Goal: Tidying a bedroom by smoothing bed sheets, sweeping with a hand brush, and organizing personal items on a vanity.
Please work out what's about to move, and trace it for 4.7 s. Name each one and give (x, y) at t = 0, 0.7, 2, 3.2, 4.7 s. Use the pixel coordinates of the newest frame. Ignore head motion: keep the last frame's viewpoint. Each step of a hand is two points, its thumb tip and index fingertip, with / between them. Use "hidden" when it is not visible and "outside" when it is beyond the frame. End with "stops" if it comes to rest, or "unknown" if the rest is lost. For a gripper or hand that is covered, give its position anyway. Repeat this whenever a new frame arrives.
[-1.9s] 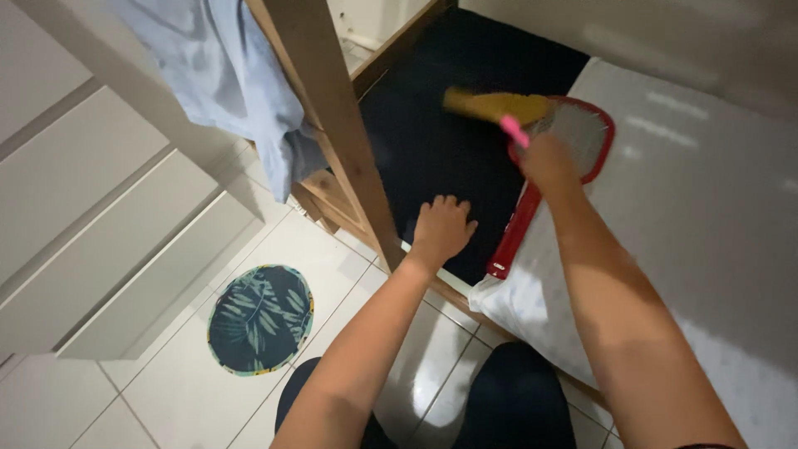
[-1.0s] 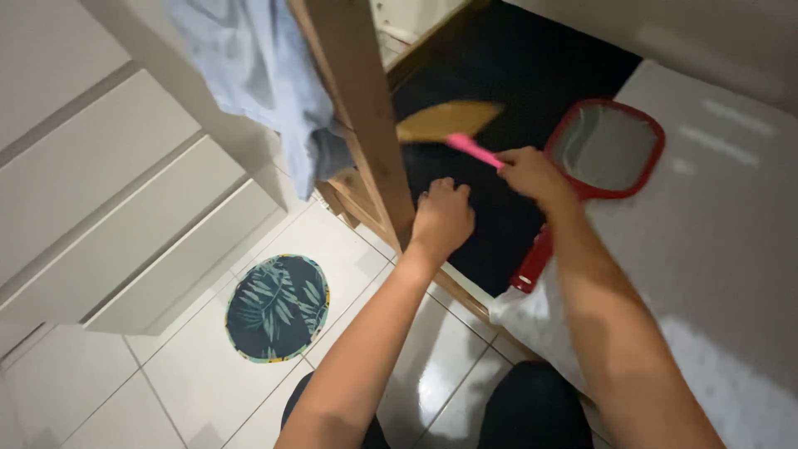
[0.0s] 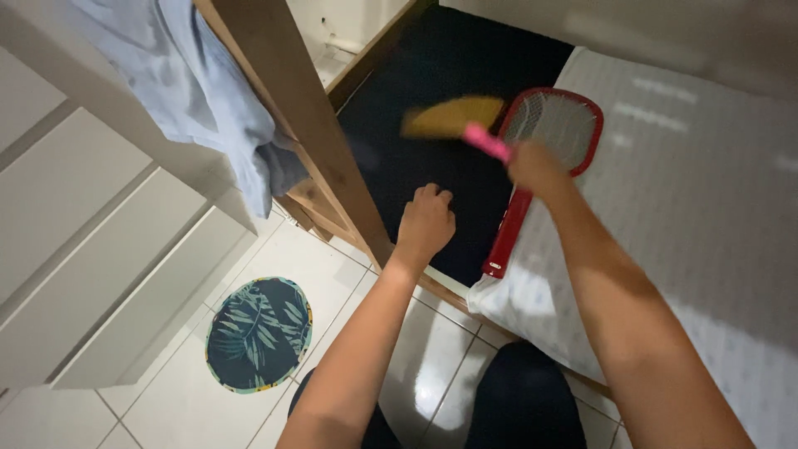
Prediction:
small straw hand broom with pink handle: (470, 127) (457, 179) (450, 100) (519, 102) (489, 204)
left hand: (447, 213)/(448, 199) (439, 206)/(444, 180) (441, 227)/(438, 212) (453, 202)/(448, 177) (499, 255)/(501, 231)
right hand: (509, 164)/(509, 162) (507, 200)/(503, 204) (471, 131)/(474, 141) (553, 157)/(551, 144) (571, 304)/(569, 262)

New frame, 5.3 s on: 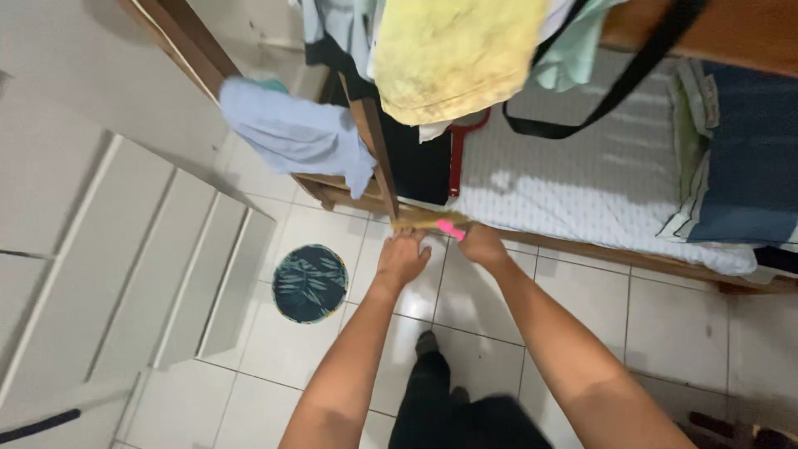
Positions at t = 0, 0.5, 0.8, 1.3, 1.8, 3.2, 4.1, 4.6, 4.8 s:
small straw hand broom with pink handle: (439, 224) (436, 315) (424, 366) (294, 357) (202, 406) outside outside outside outside
left hand: (431, 248)/(429, 231) (420, 324)/(417, 300) (411, 356)/(403, 322) (275, 350)/(274, 347) (142, 411)/(149, 405) outside outside outside outside
right hand: (463, 243)/(464, 235) (454, 317)/(457, 310) (419, 351)/(414, 345) (225, 359)/(224, 336) (88, 448)/(90, 431) outside outside outside outside

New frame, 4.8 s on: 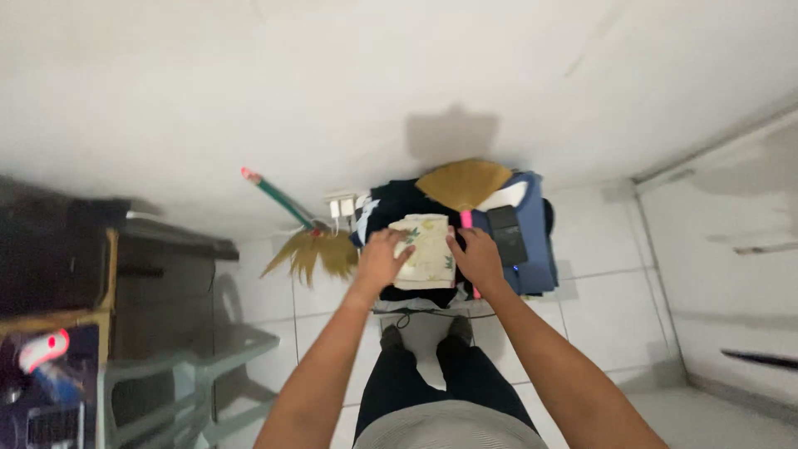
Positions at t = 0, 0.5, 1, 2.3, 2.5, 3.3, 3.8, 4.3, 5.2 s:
left hand: (414, 247)/(409, 235) (483, 269)/(472, 232) outside unknown
right hand: (447, 235)/(458, 231) (520, 301)/(548, 284) outside unknown

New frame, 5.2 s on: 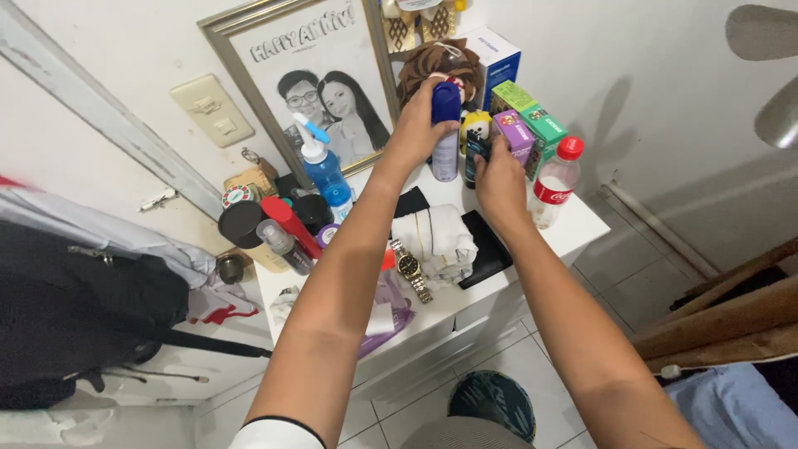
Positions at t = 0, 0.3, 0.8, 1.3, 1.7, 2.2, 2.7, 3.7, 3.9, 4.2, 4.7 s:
blue rinse bottle with white nozzle: (329, 179) (329, 179) (329, 179) (327, 184) (375, 158) (384, 154) (401, 163) (430, 186) (400, 171) (387, 158) (392, 153)
left hand: (460, 127)/(448, 80) (457, 131)/(439, 76) (331, 120)/(309, 93) (302, 137)/(302, 114) (352, 118)/(354, 113) (378, 111)/(378, 113) (405, 194)/(402, 189) (412, 203)/(425, 162) (401, 198)/(393, 154) (399, 171)/(377, 150) (409, 169)/(379, 140)
right hand: (479, 159)/(490, 142) (474, 161)/(494, 131) (427, 158)/(442, 128) (322, 182)/(331, 145) (370, 161)/(384, 128) (403, 192)/(409, 176) (423, 226)/(430, 211) (423, 235)/(427, 219) (426, 235)/(431, 219) stops

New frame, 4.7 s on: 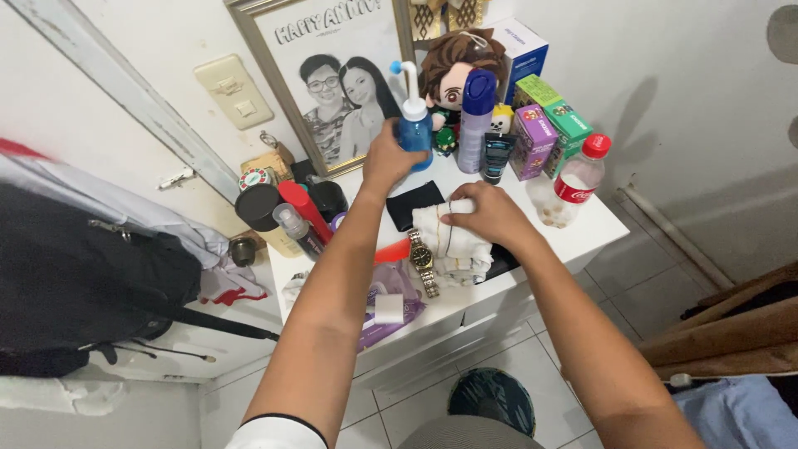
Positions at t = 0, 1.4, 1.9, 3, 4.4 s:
small folded black cloth: (413, 203) (399, 219) (382, 183) (361, 185) (361, 185)
black and clear pen: hidden hidden (377, 209) (388, 183) (388, 183)
folded white striped cloth: (451, 243) (451, 243) (451, 243) (449, 241) (425, 213)
left hand: (431, 155)/(401, 124) (357, 194)/(363, 196) (345, 191)/(348, 191) (419, 205)/(411, 198) (434, 193)/(424, 176)
right hand: (445, 220)/(451, 201) (410, 209)/(414, 201) (386, 166)/(389, 154) (435, 216)/(459, 197) (445, 171)/(456, 160)

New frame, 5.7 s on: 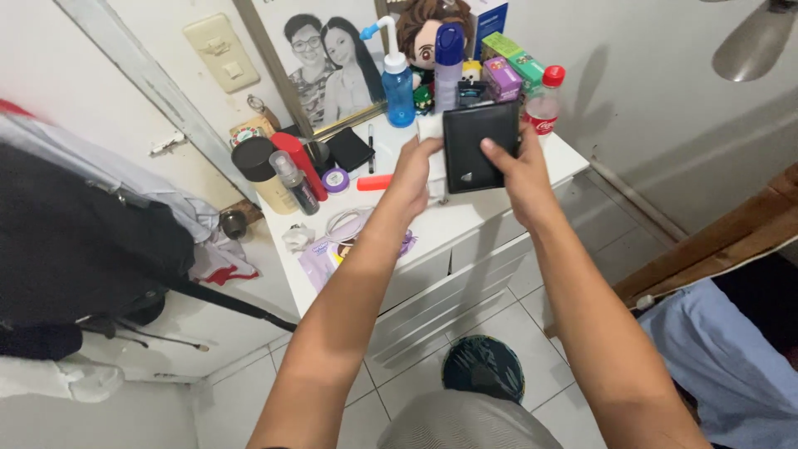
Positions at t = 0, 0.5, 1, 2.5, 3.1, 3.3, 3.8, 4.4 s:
folded white striped cloth: (433, 156) (465, 221) (509, 190) (534, 168) stops
black leather wallet: (481, 147) (464, 172) (508, 142) (517, 142) stops
plastic Coca-Cola bottle: (541, 110) (541, 110) (585, 95) (376, 149) (272, 225) (249, 248) (251, 306) (409, 248)
crumpled white tissue: (297, 237) (297, 237) (297, 237) hidden (248, 286) (246, 298) (238, 338) hidden
left hand: (447, 136)/(445, 125) (465, 147)/(454, 149) (510, 118)/(497, 126) (307, 234)/(302, 217) (238, 259)/(248, 259) (208, 284)/(218, 272) (292, 315)/(245, 295) (427, 267)/(403, 243)
right hand: (483, 139)/(501, 121) (526, 141)/(560, 134) (554, 119)/(580, 103) (372, 192)/(376, 148) (273, 271)/(274, 221) (257, 289)/(251, 236) (277, 341)/(255, 294) (410, 295)/(409, 249)

